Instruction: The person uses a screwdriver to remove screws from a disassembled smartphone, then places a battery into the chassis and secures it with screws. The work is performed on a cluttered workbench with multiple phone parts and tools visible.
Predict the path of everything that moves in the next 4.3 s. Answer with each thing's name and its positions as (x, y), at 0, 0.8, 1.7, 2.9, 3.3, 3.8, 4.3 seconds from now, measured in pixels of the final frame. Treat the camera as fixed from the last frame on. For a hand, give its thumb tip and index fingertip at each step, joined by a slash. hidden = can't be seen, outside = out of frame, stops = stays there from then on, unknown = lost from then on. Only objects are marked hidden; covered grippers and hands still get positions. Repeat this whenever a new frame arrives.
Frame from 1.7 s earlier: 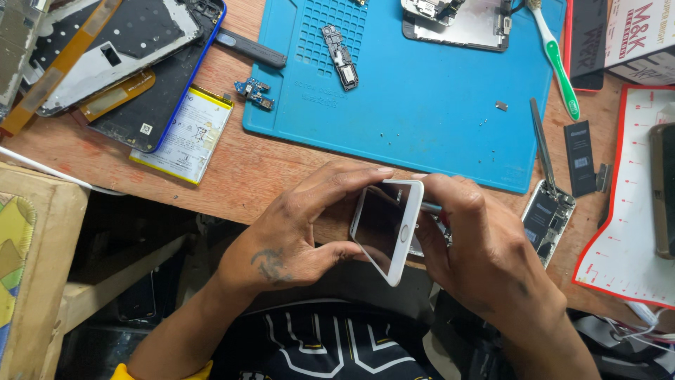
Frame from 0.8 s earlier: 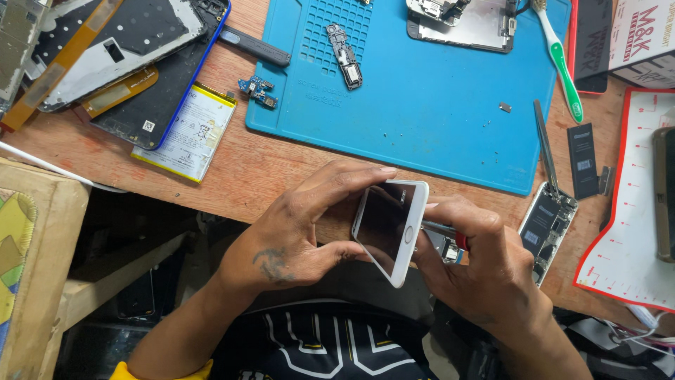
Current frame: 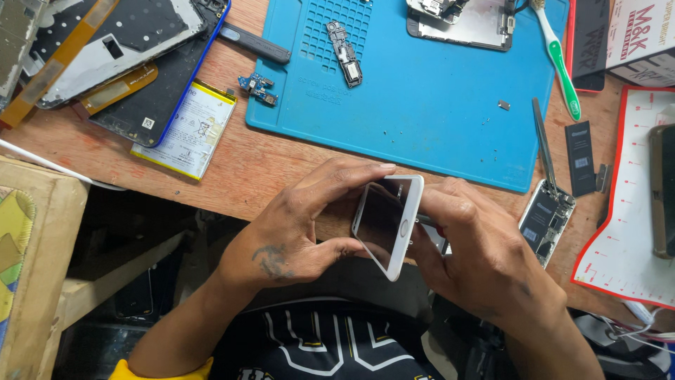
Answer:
silver screwdriver with red cap: (427, 221) hidden hidden (426, 217) (420, 219) (426, 216) (478, 180)
right hand: (401, 229)/(420, 194) (406, 219)/(417, 198) (399, 234)/(411, 200) (402, 228)/(421, 199) (399, 224)/(413, 195) (401, 218)/(419, 190) (445, 180)/(495, 166)

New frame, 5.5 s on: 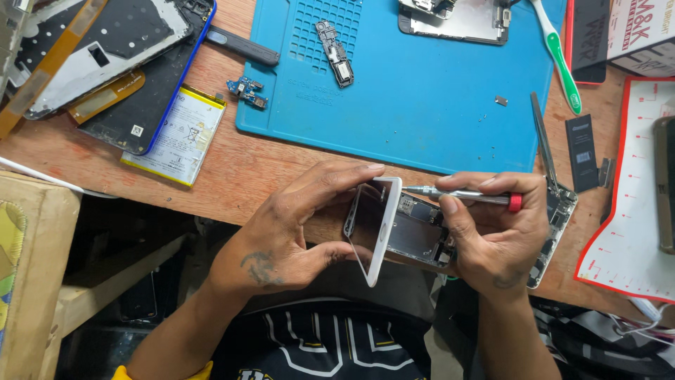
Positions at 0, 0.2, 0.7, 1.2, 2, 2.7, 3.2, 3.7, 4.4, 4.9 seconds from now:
silver screwdriver with red cap: (456, 194) (454, 193) (453, 193) (454, 192) (450, 187) (452, 188) (456, 192) (456, 192) (420, 197) (417, 194)
right hand: (448, 199)/(487, 188) (445, 197)/(483, 182) (443, 196)/(481, 181) (446, 197)/(483, 182) (444, 193)/(477, 180) (445, 193)/(479, 180) (446, 195)/(481, 188) (444, 197)/(477, 187) (394, 193)/(403, 152) (402, 198)/(409, 160)

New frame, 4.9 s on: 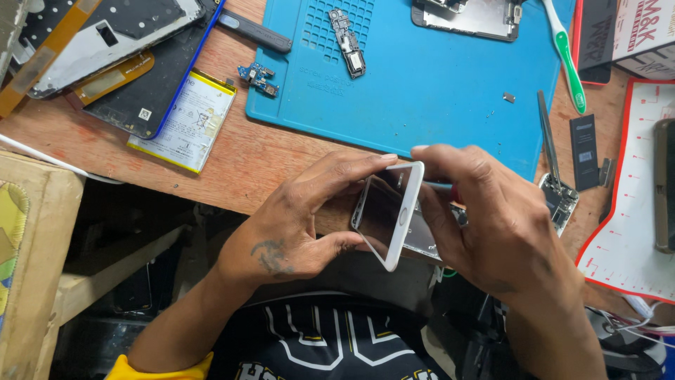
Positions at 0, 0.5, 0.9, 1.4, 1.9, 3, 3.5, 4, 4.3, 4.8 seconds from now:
white smartphone with hinged-open screen: (388, 212) (390, 214) (389, 220) stops
silver screwdriver with red cap: (439, 188) (442, 198) (512, 188) (478, 166) (491, 179) (475, 212) (479, 197) (474, 194) (475, 196) (473, 202)
left hand: (371, 251)/(392, 159) (373, 251)/(394, 160) (376, 255)/(398, 162) (386, 256)/(401, 163) (376, 253)/(396, 162) stops
right hand: (422, 192)/(432, 153) (422, 196)/(442, 182) (493, 187)/(553, 182) (460, 169)/(503, 159) (476, 182)/(528, 174) (460, 216)/(498, 201) (469, 198)/(505, 188) (466, 197)/(503, 183) (466, 198)/(503, 188) (454, 207)/(500, 186)

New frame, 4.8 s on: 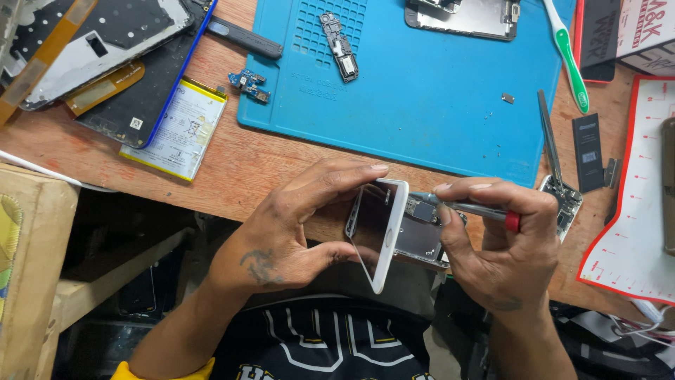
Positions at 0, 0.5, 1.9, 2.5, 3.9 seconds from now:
right hand: (446, 212)/(490, 190) (460, 203)/(494, 188) (455, 200)/(484, 180) (463, 204)/(490, 183) (462, 190)/(485, 178)

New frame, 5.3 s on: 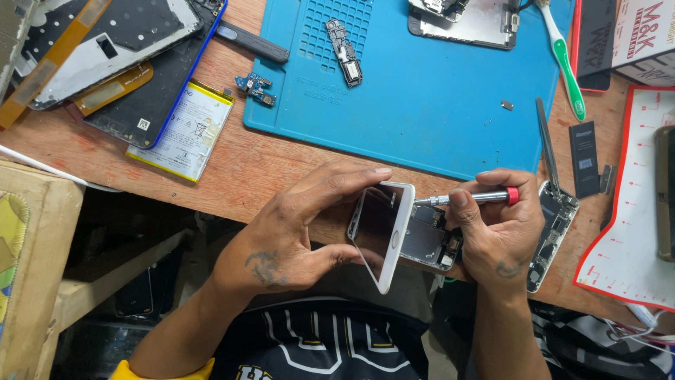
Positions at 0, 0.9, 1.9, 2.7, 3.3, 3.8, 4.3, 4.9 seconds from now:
silver screwdriver with red cap: (460, 198) (462, 200) (426, 224) (422, 236) (457, 158) (481, 187) (467, 213) (466, 213)
right hand: (456, 193)/(482, 180) (453, 194)/(481, 181) (409, 220)/(428, 198) (405, 242)/(430, 223) (443, 157)/(479, 154) (463, 188)/(511, 188) (457, 215)/(494, 213) (454, 216)/(492, 212)

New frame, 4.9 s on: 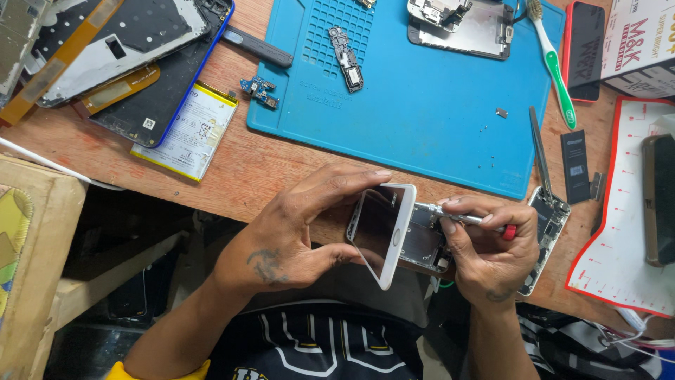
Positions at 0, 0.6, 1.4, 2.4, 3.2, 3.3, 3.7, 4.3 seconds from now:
white smartphone with hinged-open screen: (383, 231) (382, 232) (382, 226) (380, 222) (375, 213) (377, 214) (377, 211) (377, 237)
silver screwdriver with red cap: (462, 217) (465, 227) (435, 218) (428, 213) (423, 122) (431, 125) (459, 108) (459, 108)
left hand: (363, 265)/(383, 173) (362, 266)/(383, 174) (362, 266)/(383, 172) (363, 264)/(386, 174) (368, 260)/(390, 169) (368, 262)/(392, 171) (366, 255)/(382, 172) (366, 274)/(382, 189)
right hand: (450, 221)/(487, 217) (442, 224)/(481, 216) (416, 219)/(436, 206) (415, 216)/(421, 189) (426, 134)/(435, 127) (444, 130)/(451, 118) (574, 178)/(583, 157) (421, 102)/(426, 86)

